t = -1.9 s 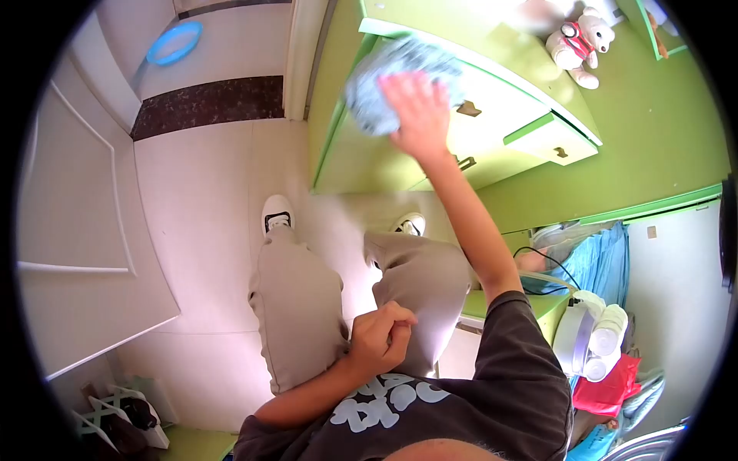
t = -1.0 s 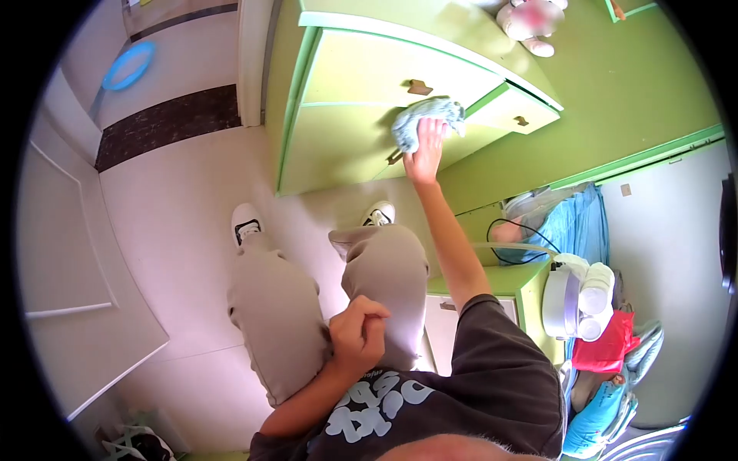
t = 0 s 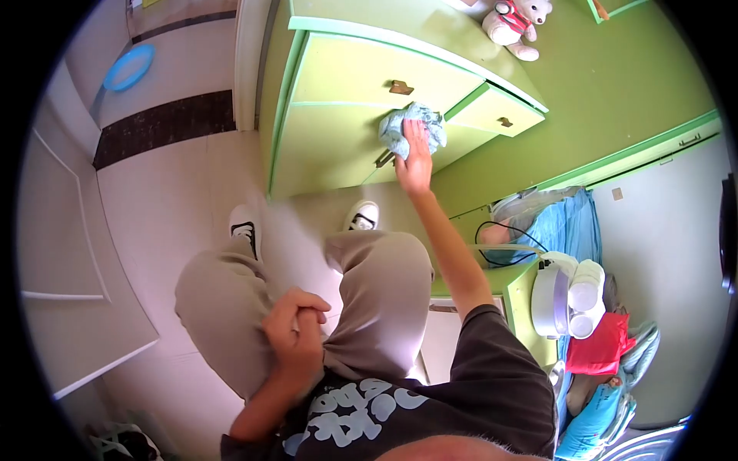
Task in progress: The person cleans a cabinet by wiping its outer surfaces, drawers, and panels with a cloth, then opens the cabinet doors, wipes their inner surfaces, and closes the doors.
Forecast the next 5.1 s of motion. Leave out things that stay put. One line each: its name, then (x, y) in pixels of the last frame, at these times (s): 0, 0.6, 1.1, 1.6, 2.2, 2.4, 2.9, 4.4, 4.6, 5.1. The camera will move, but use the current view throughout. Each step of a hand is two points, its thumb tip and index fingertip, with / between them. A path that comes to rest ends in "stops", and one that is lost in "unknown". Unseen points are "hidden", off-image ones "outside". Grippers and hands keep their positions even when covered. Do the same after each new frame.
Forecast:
light blue cleaning cloth: (412, 128) (440, 169) (430, 109) (443, 74) (442, 89) (429, 91) (435, 87) (518, 105) (511, 105) (488, 123)
left hand: (307, 306)/(322, 309) (249, 137)/(263, 140) (309, 102)/(319, 102) (321, 107)/(328, 100) (328, 105)/(333, 101) (332, 108)/(340, 105) (332, 110)/(340, 107) (330, 109)/(331, 90) (331, 111)/(331, 91) (330, 112)/(332, 96)
right hand: (401, 154)/(405, 124) (466, 173)/(452, 159) (414, 119)/(421, 107) (425, 91)/(436, 68) (429, 103)/(438, 87) (422, 107)/(430, 88) (421, 106)/(423, 83) (509, 103)/(517, 99) (498, 104)/(511, 102) (475, 124)/(486, 121)

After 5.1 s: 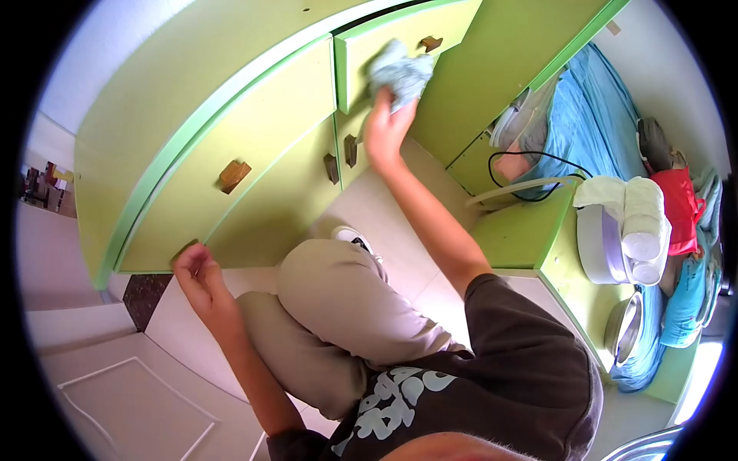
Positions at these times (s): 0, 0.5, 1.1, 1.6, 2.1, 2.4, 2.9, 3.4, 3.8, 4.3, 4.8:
light blue cleaning cloth: (400, 74) (461, 51) (462, 18) (463, 45) (387, 56) outside (481, 24) (396, 83) (367, 29) (485, 6) (399, 85)
left hand: (208, 263)/(197, 245) (212, 270)/(211, 255) (205, 267)/(210, 257) (206, 265)/(210, 259) (210, 266)/(213, 255) (209, 270)/(209, 256) (213, 269)/(208, 254) (215, 264)/(211, 248) stops
right hand: (382, 89)/(394, 72) (473, 50)/(467, 43) (458, 28)/(456, 15) (464, 44)/(460, 38) (362, 82)/(372, 57) outside (476, 22)/(482, 16) (384, 87)/(393, 76) (359, 57)/(361, 28) (480, 12)/(488, 4) (386, 95)/(398, 78)

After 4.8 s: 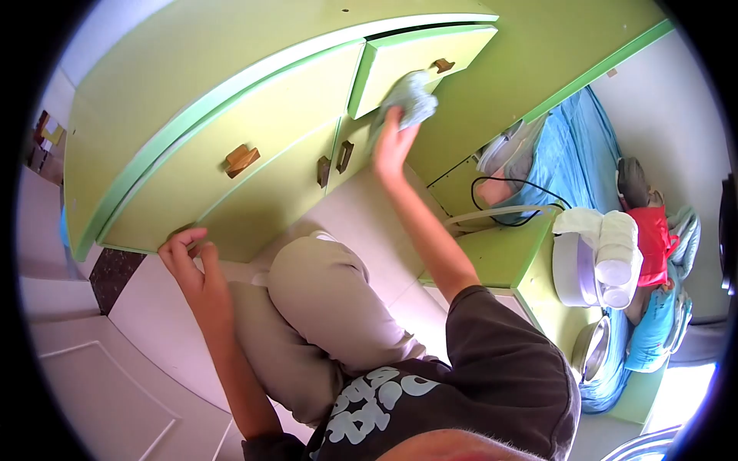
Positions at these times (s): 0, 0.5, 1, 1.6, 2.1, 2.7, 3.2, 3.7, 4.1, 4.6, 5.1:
light blue cleaning cloth: (408, 100) (391, 60) (491, 37) (495, 44) (451, 16) (413, 38) (485, 77) (297, 226) (149, 357) (113, 397) (91, 212)
left hand: (207, 247)/(205, 232) (208, 247)/(204, 233) (208, 250)/(205, 235) (208, 249)/(205, 235) (206, 253)/(203, 238) (198, 256)/(196, 241) (180, 257)/(174, 248) (222, 351)/(236, 331) (204, 446)/(174, 356) (111, 403)/(103, 387) (54, 209)/(54, 203)
right hand: (395, 108)/(408, 93) (375, 89)/(380, 64) (488, 43)/(502, 34) (471, 53)/(492, 39) (458, 36)/(457, 11) (433, 71)/(404, 43) (501, 72)/(490, 63) (334, 218)/(309, 174) (132, 353)/(122, 315) (130, 405)/(120, 368) (46, 266)/(38, 248)

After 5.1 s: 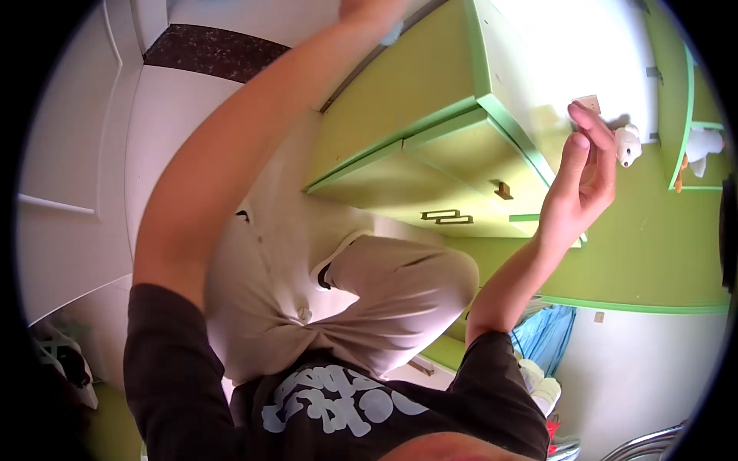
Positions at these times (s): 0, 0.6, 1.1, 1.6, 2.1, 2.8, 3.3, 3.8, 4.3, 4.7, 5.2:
light blue cleaning cloth: (392, 33) outside (459, 11) (438, 81) (419, 20) (391, 64) (366, 104) (367, 51) (336, 123) (328, 114) (330, 100)
left hand: outside (442, 7)/(437, 0) (460, 22)/(457, 8) (453, 131)/(449, 71) (438, 36)/(432, 17) (403, 93)/(398, 63) (378, 139)/(373, 100) (382, 55)/(376, 47) (343, 141)/(344, 136) (335, 123)/(332, 115) (340, 106)/(335, 101)
right hand: (569, 127)/(570, 107) (428, 200)/(460, 195) (344, 195)/(329, 184) (347, 250)/(337, 234) (353, 234)/(342, 213) (350, 240)/(337, 218) (355, 256)/(329, 224) (357, 223)/(345, 196) (371, 249)/(353, 220) (369, 239)/(357, 211) (357, 219)/(347, 194)

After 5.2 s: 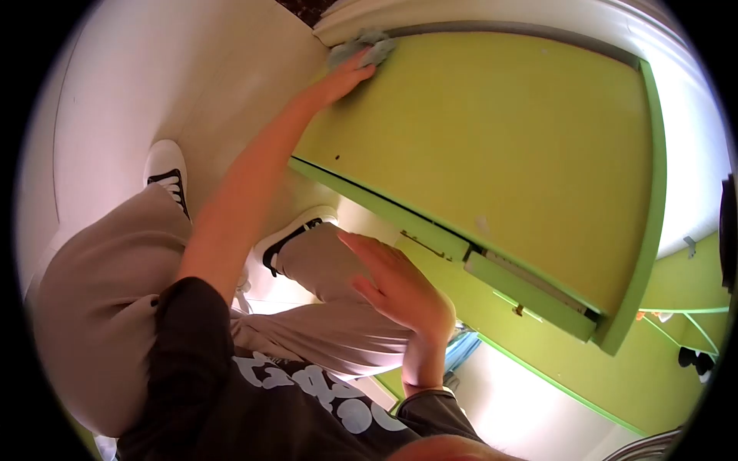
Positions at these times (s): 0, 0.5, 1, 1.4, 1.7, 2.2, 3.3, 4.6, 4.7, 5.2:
light blue cleaning cloth: (363, 51) (294, 123) (292, 93) (330, 55) (387, 45) (454, 77) (451, 118) (378, 223) (335, 190) (274, 174)
left hand: (375, 68)/(368, 52) (303, 135)/(299, 126) (309, 94)/(305, 94) (350, 55)/(339, 54) (394, 56)/(390, 54) (478, 137)/(486, 86) (471, 152)/(433, 138) (373, 257)/(370, 231) (331, 215)/(332, 204) (269, 148)/(284, 153)
right hand: (356, 280)/(350, 235) (366, 295)/(357, 253) (346, 265)/(339, 230) (330, 256)/(324, 227) (333, 255)/(328, 226) (326, 241)/(321, 218) (355, 269)/(357, 258) (349, 378)/(359, 357) (346, 388)/(356, 369) (328, 378)/(336, 359)

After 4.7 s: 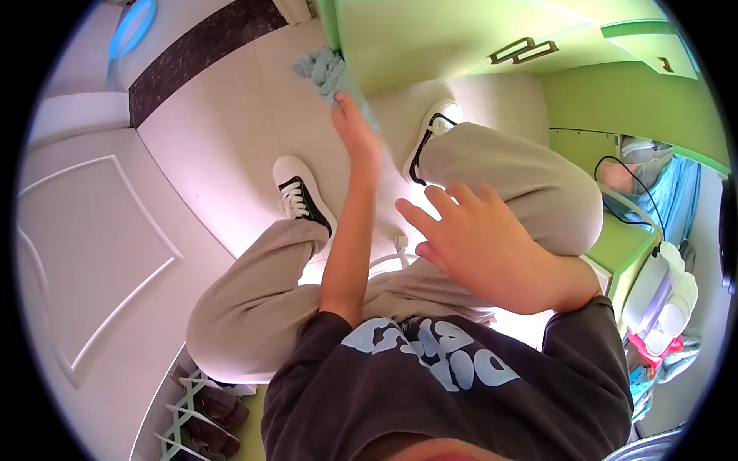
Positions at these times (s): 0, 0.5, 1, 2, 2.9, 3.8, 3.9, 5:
light blue cleaning cloth: (331, 78) (353, 114) (362, 96) (427, 47) (512, 36) (464, 76) (474, 81) (673, 246)
left hand: (339, 94)/(354, 88) (327, 103)/(346, 95) (318, 106)/(333, 82) (382, 50)/(383, 39) (490, 21)/(479, 5) (446, 66)/(441, 62) (456, 74)/(449, 70) (418, 353)/(437, 304)
right hand: (429, 245)/(428, 212) (406, 239)/(404, 209) (429, 272)/(423, 232) (501, 286)/(508, 235) (496, 300)/(498, 252) (508, 286)/(515, 250) (526, 260)/(539, 224) (692, 276)/(700, 233)

